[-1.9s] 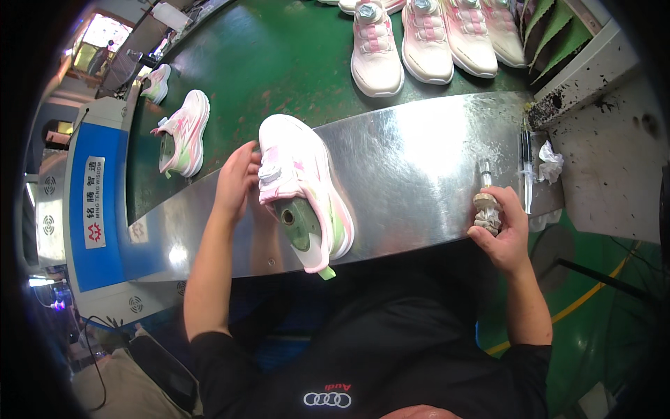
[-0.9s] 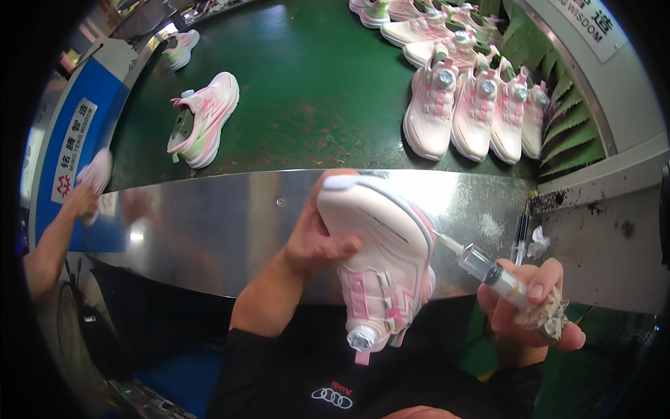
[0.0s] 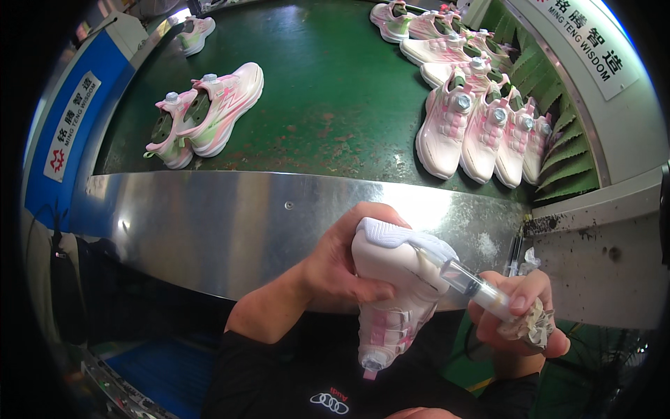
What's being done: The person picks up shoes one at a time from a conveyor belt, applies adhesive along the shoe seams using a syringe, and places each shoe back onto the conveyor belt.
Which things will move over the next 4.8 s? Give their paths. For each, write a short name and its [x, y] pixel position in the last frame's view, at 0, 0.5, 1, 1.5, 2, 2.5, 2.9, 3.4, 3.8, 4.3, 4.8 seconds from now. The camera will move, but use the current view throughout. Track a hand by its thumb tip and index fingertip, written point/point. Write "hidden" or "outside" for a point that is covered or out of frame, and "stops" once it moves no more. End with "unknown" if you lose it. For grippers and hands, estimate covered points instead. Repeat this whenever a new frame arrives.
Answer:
clear syringe with padded plunger: [477, 290] [478, 285] [462, 283] [447, 291] [444, 319] [441, 328] [437, 327] [429, 319] [419, 307] [416, 315] [421, 328]
pink and white sneaker: [398, 288] [393, 276] [385, 260] [378, 251] [371, 248] [366, 251] [357, 250] [326, 255] [306, 261] [314, 286] [348, 291]
left hand: [389, 300]/[398, 219] [376, 274]/[382, 200] [349, 230]/[368, 191] [329, 194]/[364, 181] [325, 178]/[359, 171] [327, 171]/[355, 169] [323, 165]/[347, 164] [277, 183]/[301, 187] [243, 235]/[257, 223] [269, 334]/[263, 299] [329, 368]/[332, 322]
right hand: [569, 354]/[514, 309] [549, 355]/[507, 303] [515, 355]/[484, 303] [493, 352]/[461, 307] [483, 377]/[457, 334] [476, 386]/[457, 346] [467, 385]/[452, 346] [447, 380]/[440, 341] [426, 368]/[427, 331] [422, 374]/[425, 340] [429, 388]/[428, 349]

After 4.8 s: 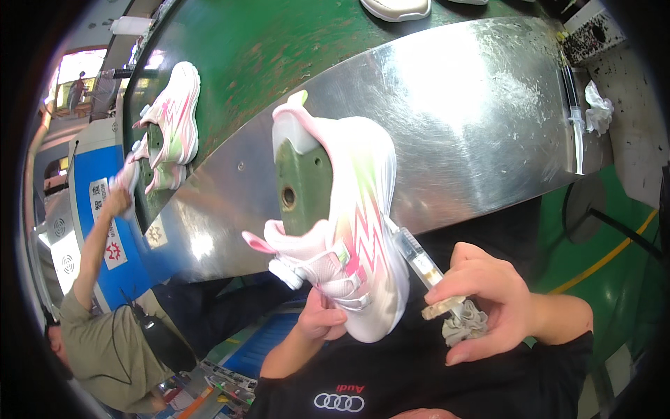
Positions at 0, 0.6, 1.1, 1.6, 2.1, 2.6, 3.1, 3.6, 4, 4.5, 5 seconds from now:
clear syringe with padded plunger: [421, 261] [515, 331] [542, 319] [524, 304] [514, 290] [529, 159] [508, 110] [514, 116] [513, 110] [507, 115] [523, 126]
pink and white sneaker: [340, 220] [369, 211] [398, 207] [403, 189] [391, 170] [336, 213] outside outside stops
pink and white sneaker: [174, 115] [174, 115] [174, 115] [174, 115] [174, 115] [174, 115] [174, 115] [174, 115] [186, 99] [209, 116] [304, 158]
left hand: [343, 319]/[352, 257] [423, 291]/[450, 228] [453, 256]/[473, 188] [460, 231]/[501, 204] [453, 216]/[497, 197] [339, 311]/[361, 247] [316, 21]/[329, 18] [271, 63]/[280, 61] [198, 133]/[173, 130] [197, 155]/[186, 147] [241, 178]/[226, 147]
right hand: [442, 356]/[428, 298] outside/[512, 383] outside/[529, 376] [485, 368]/[500, 350] [485, 335]/[491, 326] [497, 219]/[521, 176] [485, 171]/[504, 130] [490, 173]/[508, 135] [488, 176]/[507, 135] [483, 170]/[503, 130] [500, 180]/[518, 139]

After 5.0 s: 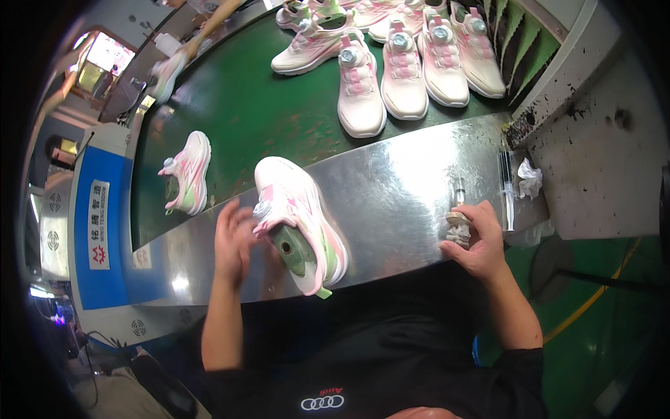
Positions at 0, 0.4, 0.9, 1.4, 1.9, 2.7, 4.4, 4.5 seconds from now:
clear syringe with padded plunger: [459, 203] [468, 209] [426, 227] [323, 245] [322, 247] [369, 233] [404, 272] [403, 273]
pink and white sneaker: [298, 222] [303, 224] [262, 235] [228, 257] [223, 261] [240, 238] [307, 219] [306, 220]
left hand: [248, 228]/[237, 201] [280, 157]/[279, 154] [268, 217]/[270, 168] [299, 272]/[276, 199] [296, 276]/[276, 202] [278, 240]/[268, 179] [243, 171]/[277, 156] [243, 170]/[276, 156]
right hand: [441, 244]/[455, 213] [458, 244]/[467, 212] [497, 314]/[450, 236] [453, 358]/[337, 271] [452, 353]/[339, 268] [485, 312]/[403, 247] [454, 341]/[422, 291] [453, 341]/[421, 292]

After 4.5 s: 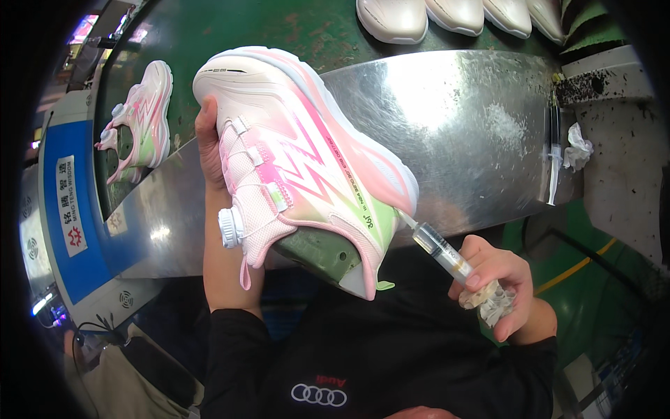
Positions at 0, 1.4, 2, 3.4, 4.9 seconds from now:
clear syringe with padded plunger: [443, 251] [407, 241] [419, 292] [505, 315] [491, 140]
pink and white sneaker: [301, 168] [294, 218] [324, 224] [420, 207] outside
left hand: [202, 98]/[254, 72] [246, 283]/[248, 244] [331, 323]/[350, 263] [453, 251]/[485, 233] [306, 22]/[321, 21]
right hand: [497, 349]/[468, 284] [426, 329]/[419, 280] [441, 383]/[431, 331] [469, 370]/[485, 355] [458, 199]/[480, 164]

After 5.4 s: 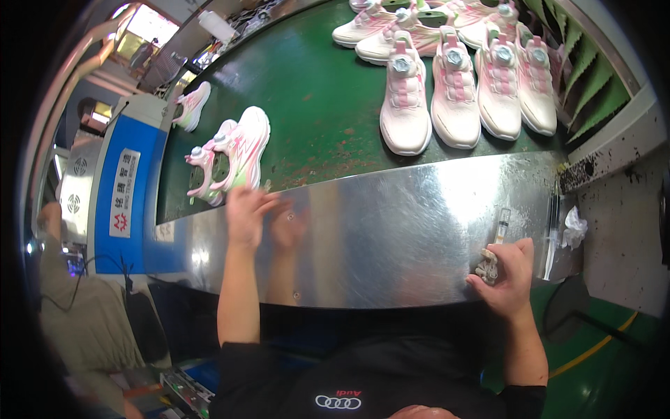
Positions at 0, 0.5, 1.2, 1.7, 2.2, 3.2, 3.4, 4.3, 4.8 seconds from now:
clear syringe with padded plunger: [500, 233] [493, 236] [496, 240] [494, 264] [485, 262] [407, 280] [416, 281] [443, 268] [449, 299]
pink and white sneaker: [244, 150] [243, 150] [301, 231] [296, 220] [368, 239] [353, 275] [353, 274] [358, 243] [364, 240]
left hand: [252, 192]/[252, 187] [248, 170]/[220, 151] [268, 267]/[247, 228] [311, 161]/[318, 153] [325, 205]/[335, 174] [364, 291]/[358, 214] [361, 286]/[353, 210] [320, 219]/[339, 174] [303, 189]/[340, 169]
right hand: [469, 276]/[488, 249] [464, 273]/[485, 247] [465, 285]/[487, 255] [463, 303]/[482, 270] [497, 356]/[491, 281] [517, 394]/[438, 313] [505, 409]/[441, 317] [499, 352]/[463, 291] [487, 375]/[464, 321]

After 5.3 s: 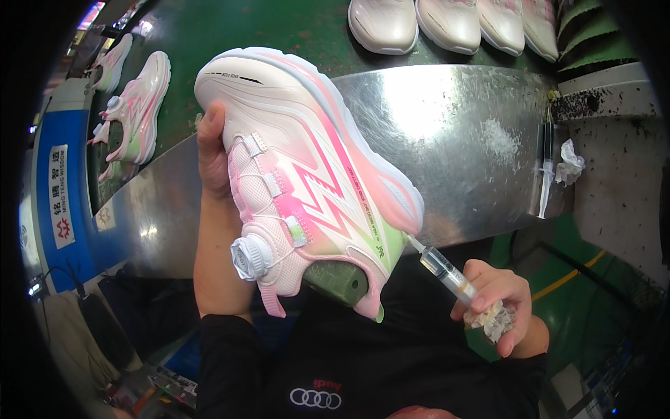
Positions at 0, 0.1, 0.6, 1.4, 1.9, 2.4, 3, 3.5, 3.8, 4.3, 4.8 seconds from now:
clear syringe with padded plunger: [448, 274] [447, 275] [439, 268] [402, 249] [396, 272] [436, 334] [503, 346] [494, 331] [484, 322] [477, 322] [481, 313]
pink and white sneaker: [309, 178] [306, 179] [302, 186] [277, 213] [299, 235] [320, 228] [379, 227] [390, 215] [400, 201] [395, 197] [399, 189]
left hand: [203, 108]/[261, 78] [203, 106]/[260, 77] [203, 108]/[249, 90] [216, 255]/[216, 219] [280, 326]/[287, 271] [344, 323]/[374, 276] [420, 289]/[448, 255] [441, 267]/[464, 223] [440, 261]/[469, 232] [443, 261]/[473, 235] [449, 255]/[481, 229]
right hand: [498, 366]/[470, 308] [495, 365]/[469, 308] [477, 355]/[458, 301] [415, 341]/[411, 286] [407, 367]/[405, 314] [448, 416]/[443, 375] outside/[496, 391] [456, 392]/[474, 372] [450, 366]/[463, 354] [448, 353]/[454, 347] [452, 347]/[459, 342]

